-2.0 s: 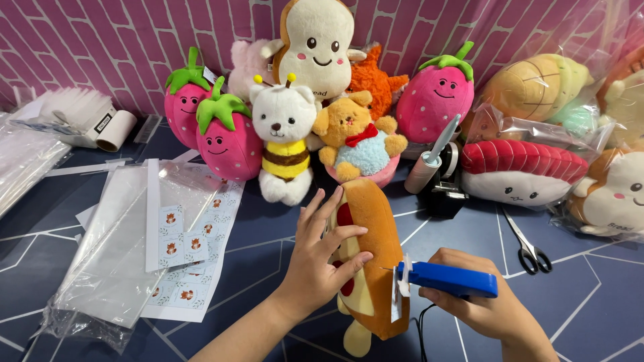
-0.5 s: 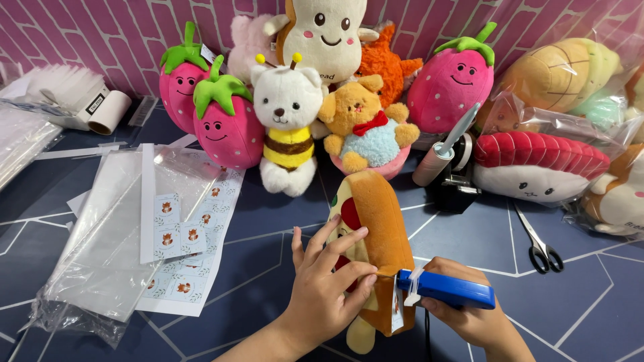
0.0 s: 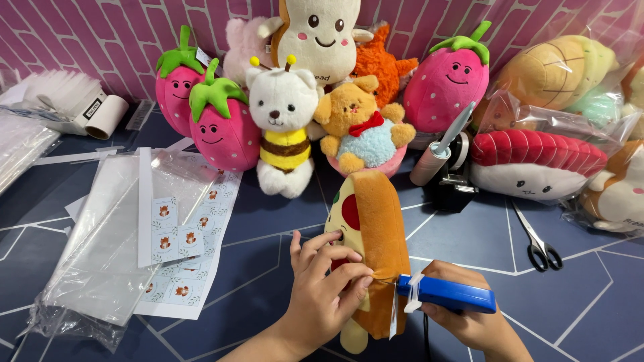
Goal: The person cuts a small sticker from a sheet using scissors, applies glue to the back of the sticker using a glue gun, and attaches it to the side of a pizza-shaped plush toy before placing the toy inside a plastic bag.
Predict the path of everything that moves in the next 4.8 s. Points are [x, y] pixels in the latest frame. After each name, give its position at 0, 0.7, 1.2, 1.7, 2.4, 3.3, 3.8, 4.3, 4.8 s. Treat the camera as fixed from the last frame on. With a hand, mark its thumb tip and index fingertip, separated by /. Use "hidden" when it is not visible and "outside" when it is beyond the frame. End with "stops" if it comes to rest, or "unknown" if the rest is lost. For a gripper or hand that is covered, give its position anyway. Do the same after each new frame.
pizza slice plush toy: [368, 251] [368, 251] [367, 250] [351, 248] [350, 250] [342, 269] [347, 258] [348, 253] [351, 251]
blue tagging gun: [448, 294] [440, 291] [431, 299] [427, 292] [425, 287] [428, 280] [429, 270] [432, 257] [449, 252]
small printed paper tag: [394, 312] [383, 300] [377, 303] [381, 293] [380, 298] [384, 304] [387, 282] [388, 268] [408, 260]
left hand: [366, 276]/[366, 278] [372, 278]/[365, 280] [376, 284]/[372, 286] [368, 292]/[377, 276] [338, 274]/[346, 255] [311, 243]/[331, 213] [319, 244]/[330, 209] [319, 241]/[323, 201] [334, 236]/[331, 202]
right hand: [421, 302]/[420, 301] [410, 296]/[406, 286] [403, 300]/[396, 290] [403, 296]/[392, 289] [403, 294]/[394, 294] [400, 292]/[395, 280] [404, 279]/[395, 266] [413, 268]/[407, 257] [427, 263]/[421, 255]

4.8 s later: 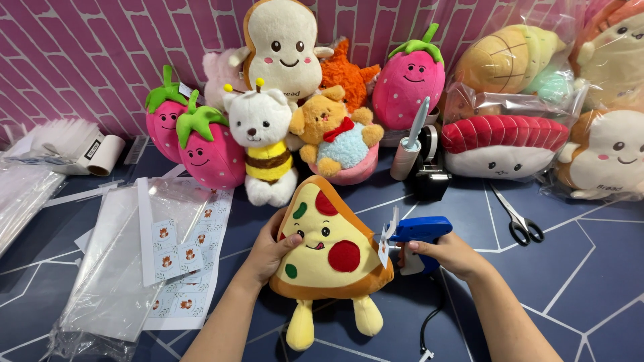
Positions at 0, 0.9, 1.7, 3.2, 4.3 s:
pizza slice plush toy: [327, 246] [336, 252] [327, 247] [327, 211] [321, 198]
blue tagging gun: [420, 236] [442, 240] [457, 235] [474, 221] [471, 218]
small printed paper tag: [383, 249] hidden hidden [375, 212] [373, 206]
left hand: [308, 234]/[305, 204] [324, 250]/[313, 210] [304, 239]/[305, 210] [310, 242]/[285, 191] [305, 234]/[271, 190]
right hand: [400, 249]/[397, 244] [430, 250]/[425, 248] [450, 242]/[440, 248] [473, 216]/[491, 204] [480, 208]/[490, 202]

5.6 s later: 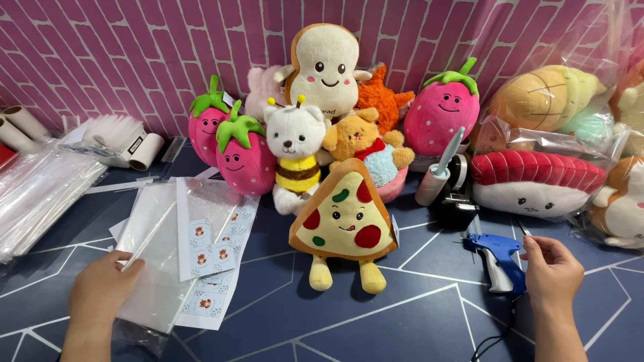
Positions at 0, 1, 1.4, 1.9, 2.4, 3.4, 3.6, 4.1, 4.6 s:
crinkled pack of clear plastic bags: [161, 256] [205, 263] [213, 267] [205, 265] [205, 265] [208, 257] stops
stack of clear plastic bags: hidden [149, 232] [142, 240] [147, 236] [135, 245] [132, 247] [132, 247] [136, 247] [145, 241]
small cut piece of bear sticker sheet: [203, 247] [203, 247] [232, 236] [221, 232] stops
large bear sticker sheet: [211, 282] [157, 283] [131, 303] [153, 290] [163, 267] [163, 267] [163, 267] [163, 267] hidden
left hand: [137, 262]/[132, 261] [148, 258]/[150, 243] [236, 249]/[229, 240] [165, 239]/[163, 219] [140, 266]/[132, 245] [220, 270]/[210, 245] [197, 273]/[189, 250] [103, 284]/[94, 313] [133, 285]/[127, 298]
right hand: [528, 239]/[527, 240] [517, 238]/[513, 243] [514, 239]/[508, 242] [513, 238]/[508, 242] [509, 238]/[505, 241] [502, 237]/[498, 243] [506, 237]/[501, 242] [516, 238]/[508, 244] [510, 238]/[504, 245]

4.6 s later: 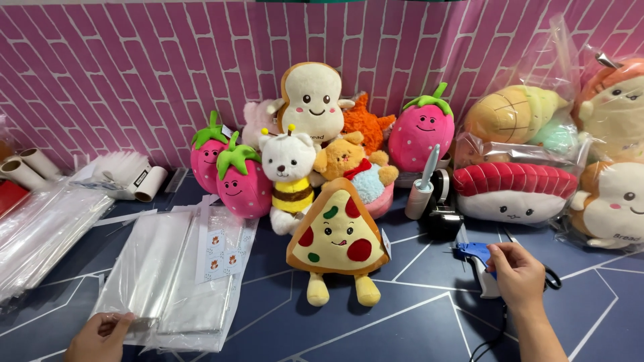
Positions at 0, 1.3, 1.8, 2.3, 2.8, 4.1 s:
left hand: [132, 314]/[126, 328] [116, 314]/[120, 319] [127, 304]/[110, 324] [119, 315]/[111, 317] [110, 317]/[110, 321] [105, 320]/[97, 314]
right hand: [492, 246]/[488, 253] [485, 248]/[481, 254] [485, 249]/[476, 257] [482, 249]/[473, 258] [478, 250]/[472, 260] [472, 250]/[467, 260]

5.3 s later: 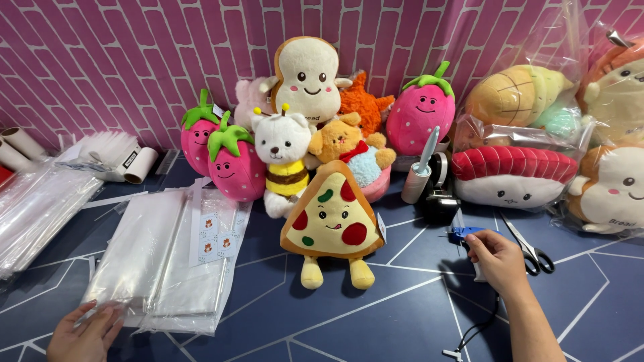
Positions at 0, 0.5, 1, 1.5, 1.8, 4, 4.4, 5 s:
left hand: [110, 305]/[96, 306] [113, 318]/[94, 297] [100, 333]/[98, 318] [115, 308]/[99, 304] [109, 323]/[95, 303] unknown

